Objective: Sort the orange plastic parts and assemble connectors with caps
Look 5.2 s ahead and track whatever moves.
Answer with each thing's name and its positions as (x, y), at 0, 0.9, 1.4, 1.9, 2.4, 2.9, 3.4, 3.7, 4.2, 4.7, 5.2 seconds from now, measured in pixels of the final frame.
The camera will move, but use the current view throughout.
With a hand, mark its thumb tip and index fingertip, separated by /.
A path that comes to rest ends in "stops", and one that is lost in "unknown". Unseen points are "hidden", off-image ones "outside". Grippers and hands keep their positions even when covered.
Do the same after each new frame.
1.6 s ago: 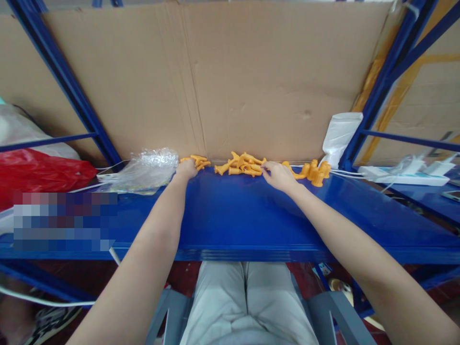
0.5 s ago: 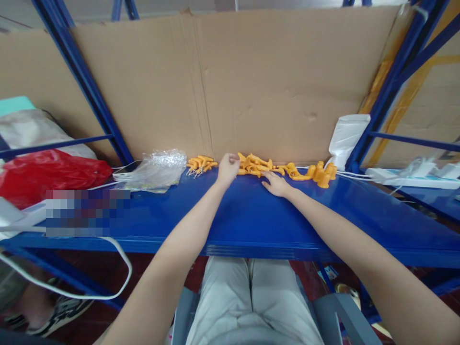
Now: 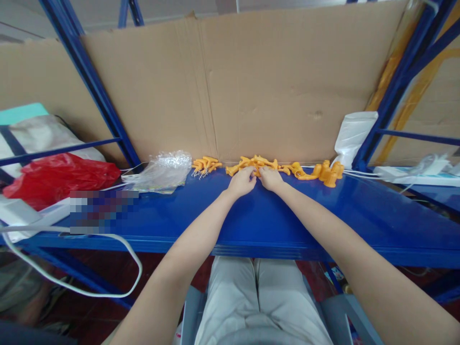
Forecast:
orange T-handle corkscrew: hidden (252, 172) (239, 157) (226, 156) (239, 159) (246, 170) (246, 171) (245, 170) (248, 172) (245, 169) (246, 174)
orange flared plastic cap: hidden hidden hidden hidden hidden (266, 175) (268, 175) (266, 175) (264, 175) (267, 175) (276, 182)
left hand: (253, 177)/(258, 172) (249, 174)/(253, 169) (238, 161)/(240, 159) (230, 152)/(228, 156) (242, 161)/(241, 161) unknown
right hand: (260, 175)/(258, 172) (256, 174)/(248, 168) (259, 178)/(254, 174) (249, 185)/(248, 181) (261, 158)/(261, 164) (263, 178)/(261, 176) (267, 168)/(264, 166) (265, 170)/(263, 163) (268, 173)/(264, 168) (271, 174)/(269, 168) (273, 175)/(270, 169)

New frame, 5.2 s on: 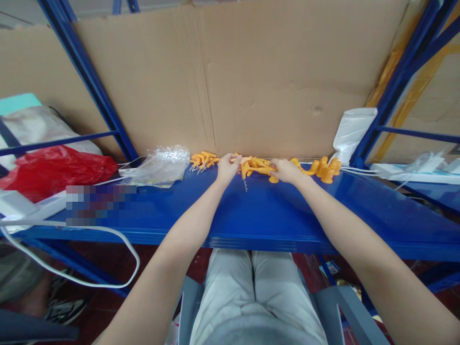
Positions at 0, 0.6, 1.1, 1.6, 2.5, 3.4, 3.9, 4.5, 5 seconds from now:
orange T-handle corkscrew: (244, 170) (246, 170) (246, 171) (246, 171) (253, 172) (256, 174) (257, 171) hidden hidden
orange flared plastic cap: (274, 178) (293, 179) (340, 179) (338, 178) stops
left hand: (240, 156)/(239, 159) (241, 156)/(240, 160) (242, 157)/(241, 161) (243, 159)/(242, 162) (248, 169)/(248, 165) (267, 180)/(263, 184) (263, 174)/(262, 177) (213, 165)/(216, 165) (208, 162)/(212, 165)
right hand: (272, 171)/(268, 165) (293, 182)/(287, 180) (335, 178)/(335, 174) (338, 171)/(340, 167) (260, 180)/(247, 169) (267, 172)/(262, 163) (266, 171)/(261, 159) (265, 174)/(260, 171) (264, 177)/(260, 174)

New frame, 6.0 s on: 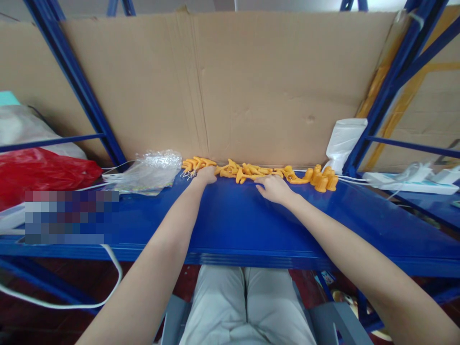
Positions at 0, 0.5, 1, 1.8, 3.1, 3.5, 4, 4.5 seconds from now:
orange T-handle corkscrew: hidden (221, 167) (236, 164) (246, 174) (244, 176) (244, 175) (238, 174) (238, 173)
orange flared plastic cap: hidden hidden (246, 152) (261, 189) (258, 180) (256, 181) (269, 180) (286, 183)
left hand: (211, 179)/(216, 172) (220, 170)/(221, 171) (237, 160)/(242, 166) (246, 178)/(247, 171) (248, 162)/(244, 177) (243, 164)/(241, 177) (233, 164)/(233, 174) (232, 163)/(230, 172)
right hand: (257, 185)/(253, 182) (257, 185)/(253, 184) (252, 177)/(248, 173) (251, 181)/(259, 188) (258, 179)/(260, 175) (255, 180)/(255, 181) (268, 179)/(268, 176) (283, 182)/(282, 183)

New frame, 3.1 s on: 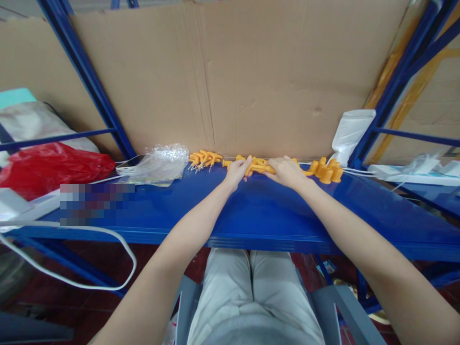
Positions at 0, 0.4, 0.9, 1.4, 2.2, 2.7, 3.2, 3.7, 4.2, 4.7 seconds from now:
orange flared plastic cap: (264, 171) (263, 171) (274, 171) (290, 175) (292, 176) (316, 171) stops
left hand: (254, 154)/(250, 169) (249, 157)/(247, 169) (239, 157)/(239, 166) (238, 156)/(236, 164) (238, 157)/(237, 165) (239, 157)/(237, 165) (238, 158)/(238, 166) (244, 159)/(244, 167) (246, 159)/(246, 167) (248, 160)/(247, 166)
right hand: (263, 171)/(265, 167) (261, 172)/(261, 173) (273, 171)/(273, 168) (288, 174)/(286, 175) (291, 180)/(291, 179) (305, 169)/(309, 167) (317, 173)/(318, 170) (266, 176)/(262, 171) (254, 184)/(246, 168) (251, 179)/(244, 166)

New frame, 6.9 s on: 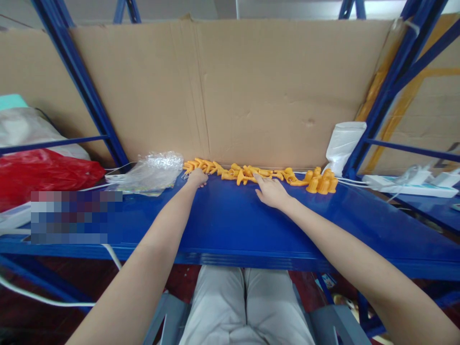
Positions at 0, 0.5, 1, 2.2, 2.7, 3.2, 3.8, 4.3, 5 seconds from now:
orange corkscrew with cap: hidden hidden hidden hidden (257, 167) (257, 181) stops
left hand: (206, 178)/(206, 183) (210, 175)/(209, 174) (219, 176)/(222, 169) (222, 168)/(220, 171) (250, 172)/(249, 170) (261, 194)/(264, 181) (249, 181)/(254, 179) (246, 176)/(246, 177) (248, 171)/(246, 173)
right hand: (258, 188)/(254, 174) (259, 187)/(256, 175) (270, 185)/(269, 178) (267, 185)/(267, 178) (255, 178)/(251, 177) (256, 178)/(254, 181) (256, 183)/(255, 188) (261, 186)/(259, 180) (267, 176)/(264, 172)

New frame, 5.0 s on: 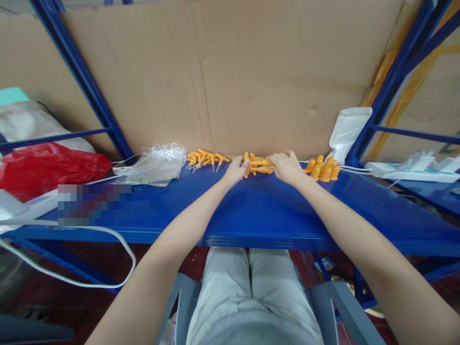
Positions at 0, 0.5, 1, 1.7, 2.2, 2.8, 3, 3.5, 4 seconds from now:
left hand: (250, 160)/(249, 163) (254, 169)/(256, 170) (256, 167)/(257, 164) (248, 167)/(248, 163) (249, 166)/(249, 163) (251, 165)/(250, 166) (250, 166)/(250, 166) (249, 167)/(249, 163) (248, 164)/(247, 163)
right hand: (269, 165)/(266, 162) (268, 176)/(268, 176) (271, 169)/(273, 169) (265, 172)/(265, 168) (268, 170)/(267, 166) (271, 168)/(268, 163) (270, 169)/(267, 164) stops

